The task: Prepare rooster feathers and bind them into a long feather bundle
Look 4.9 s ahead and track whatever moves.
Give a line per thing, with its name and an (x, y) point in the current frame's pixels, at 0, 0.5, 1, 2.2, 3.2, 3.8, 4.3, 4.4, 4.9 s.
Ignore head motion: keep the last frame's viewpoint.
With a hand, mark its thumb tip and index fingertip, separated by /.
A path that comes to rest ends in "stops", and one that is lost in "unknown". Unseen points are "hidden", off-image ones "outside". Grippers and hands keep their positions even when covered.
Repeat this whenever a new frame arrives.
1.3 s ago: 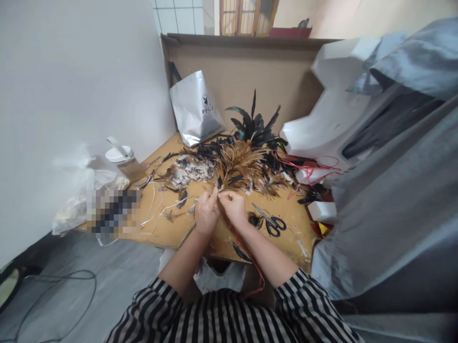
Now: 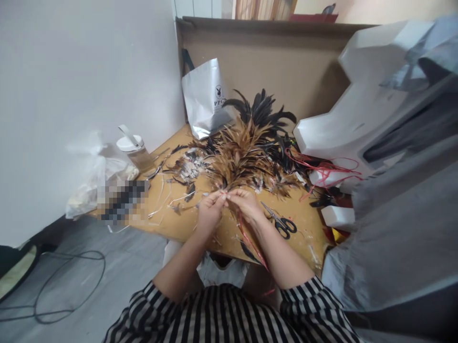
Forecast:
long brown and black feather bundle: (243, 146) (243, 154) (236, 149) (231, 153) (236, 158) (233, 155) (240, 160) (241, 160) (236, 156)
red binding string: (247, 236) (244, 240) (246, 238) (265, 210) (262, 238) (259, 238) (261, 244) stops
brown feather tuft: hidden hidden hidden (271, 177) (240, 193) (237, 191) (236, 184) (237, 183) hidden
left hand: (227, 194)/(227, 202) (223, 199)/(225, 200) (226, 193)/(226, 199) (223, 192)/(223, 192) (229, 194)/(229, 193) (226, 191)/(227, 194) (230, 194)/(234, 196) (232, 196)/(235, 197) (228, 192)/(229, 197)
right hand: (226, 195)/(228, 198) (224, 198)/(225, 200) (228, 193)/(227, 197) (282, 183)/(281, 183) (235, 192)/(234, 191) (233, 192)/(234, 191) (232, 193)/(232, 193) (233, 193)/(234, 193) (239, 186)/(241, 188)

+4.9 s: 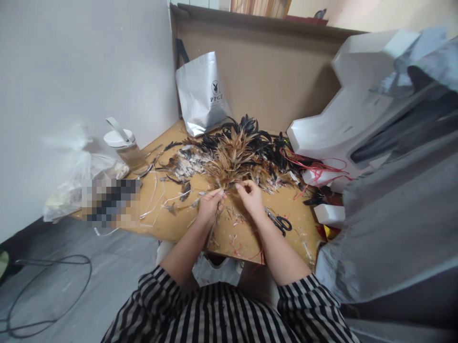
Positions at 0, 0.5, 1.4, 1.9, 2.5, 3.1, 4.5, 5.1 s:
long brown and black feather bundle: (233, 154) (234, 151) (263, 196) (242, 133) (249, 148) (240, 141) (239, 140) (216, 138)
red binding string: (258, 242) hidden hidden (224, 188) (220, 201) (218, 195) (226, 197) (250, 215)
left hand: (225, 192)/(226, 196) (224, 191)/(225, 190) (216, 208)/(227, 201) (210, 190)/(209, 193) (220, 200)/(216, 197) (220, 197)/(218, 188) (228, 200)/(229, 201) (217, 195)/(215, 194)
right hand: (237, 185)/(238, 187) (226, 196)/(224, 201) (219, 181)/(222, 177) (241, 195)/(234, 193) (222, 201)/(220, 207) (218, 192)/(218, 197) (227, 197)/(228, 201) (267, 220)/(268, 229)

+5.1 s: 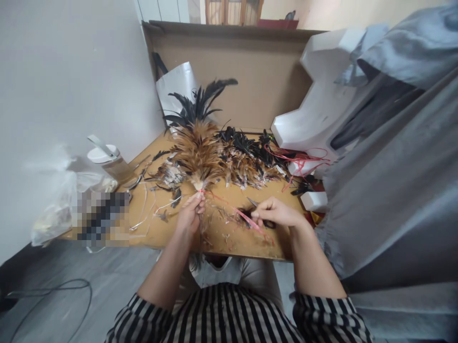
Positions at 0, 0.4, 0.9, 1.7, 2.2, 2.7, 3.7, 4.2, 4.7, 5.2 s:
long brown and black feather bundle: (198, 143) (203, 145) (209, 148) (211, 148) (218, 147) (225, 150) (229, 148) (232, 150) (240, 154) (244, 152)
red binding string: (238, 212) (242, 211) (244, 212) (249, 229) (254, 245) (257, 247) (257, 258) (254, 262) (232, 238) (227, 237)
brown feather tuft: hidden (257, 174) (245, 176) (229, 181) (222, 184) (225, 188) hidden hidden hidden hidden
left hand: (204, 196)/(203, 196) (208, 196)/(207, 196) (213, 197)/(212, 195) (215, 197)/(216, 195) (218, 198)/(220, 195) (219, 198)/(224, 201) (217, 198)/(215, 192) (214, 197)/(215, 191) (215, 197)/(216, 189) (216, 201)/(219, 190)
right hand: (253, 214)/(256, 223) (260, 186)/(260, 187) (247, 185)/(249, 187) (225, 190)/(222, 193) (219, 195)/(220, 199) (223, 200)/(223, 201) (216, 195)/(220, 197) (215, 193)/(218, 197) (217, 193)/(225, 199) (217, 192)/(221, 197)

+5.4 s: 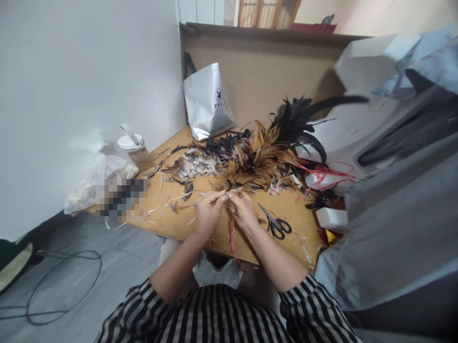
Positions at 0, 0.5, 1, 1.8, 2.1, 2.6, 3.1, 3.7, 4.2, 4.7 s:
long brown and black feather bundle: (263, 153) (249, 148) (232, 146) (226, 148) (223, 146) (225, 145) (225, 146) (223, 152) stops
red binding string: (233, 237) (238, 240) (247, 240) (235, 238) (235, 237) (235, 236) (242, 232) (252, 207) stops
left hand: (226, 197)/(227, 192) (223, 203)/(228, 208) (221, 198)/(219, 204) (218, 198)/(218, 207) (217, 198)/(215, 206) (217, 200)/(215, 208) (217, 198)/(217, 199) stops
right hand: (228, 192)/(230, 196) (226, 201)/(225, 207) (224, 197)/(224, 200) (220, 199)/(221, 205) (222, 198)/(222, 202) (223, 199)/(218, 197) (228, 196)/(225, 197) (275, 189)/(274, 191) (274, 192)/(272, 190) (271, 185)/(274, 184)

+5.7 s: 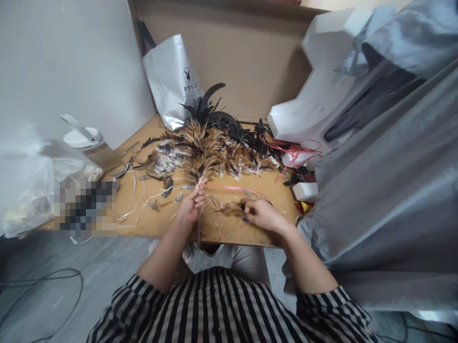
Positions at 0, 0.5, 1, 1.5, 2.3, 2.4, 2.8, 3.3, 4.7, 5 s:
long brown and black feather bundle: (199, 141) (200, 141) (204, 143) (208, 145) (203, 145) (203, 143) (193, 138) (211, 133) (205, 130) (205, 134)
red binding string: (235, 190) (235, 190) (260, 196) (255, 202) (251, 198) (251, 198) (203, 187) (197, 187) stops
small black feather tuft: (243, 209) (267, 142) (209, 173) (205, 184) (202, 185) (202, 184) (194, 179) (198, 178) hidden hidden
right hand: (248, 216)/(250, 219) (268, 152)/(276, 154) (211, 174)/(219, 177) (203, 185)/(211, 187) (202, 187)/(210, 188) (202, 186)/(209, 187) (200, 186)/(200, 192) (199, 189)/(199, 197) (201, 186)/(202, 189) (198, 187)/(199, 191)

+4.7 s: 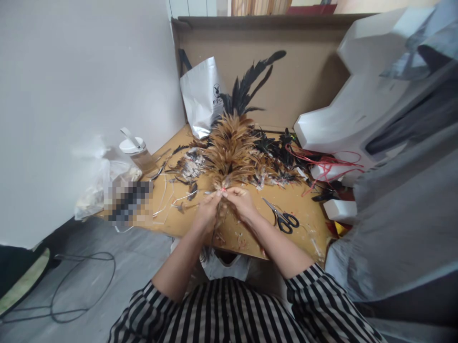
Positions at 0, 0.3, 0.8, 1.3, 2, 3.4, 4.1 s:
long brown and black feather bundle: (231, 141) (231, 144) (224, 146) (224, 153) (220, 154) (219, 154) (229, 157)
red binding string: (224, 191) (222, 193) (219, 192) (251, 211) (251, 210) (241, 205) (240, 213)
brown feather tuft: hidden hidden (258, 170) (260, 174) (257, 173) (236, 179) (228, 187)
left hand: (224, 192)/(226, 195) (221, 192)/(220, 203) (219, 192)/(217, 204) (223, 195)/(222, 200) (222, 195)/(221, 199) (223, 195)/(221, 200) (226, 199)/(227, 206)
right hand: (224, 193)/(224, 196) (221, 194)/(221, 198) (221, 196)/(222, 203) (265, 180)/(263, 183) (262, 177)/(267, 178) (236, 190)/(236, 186) (223, 199)/(226, 195)

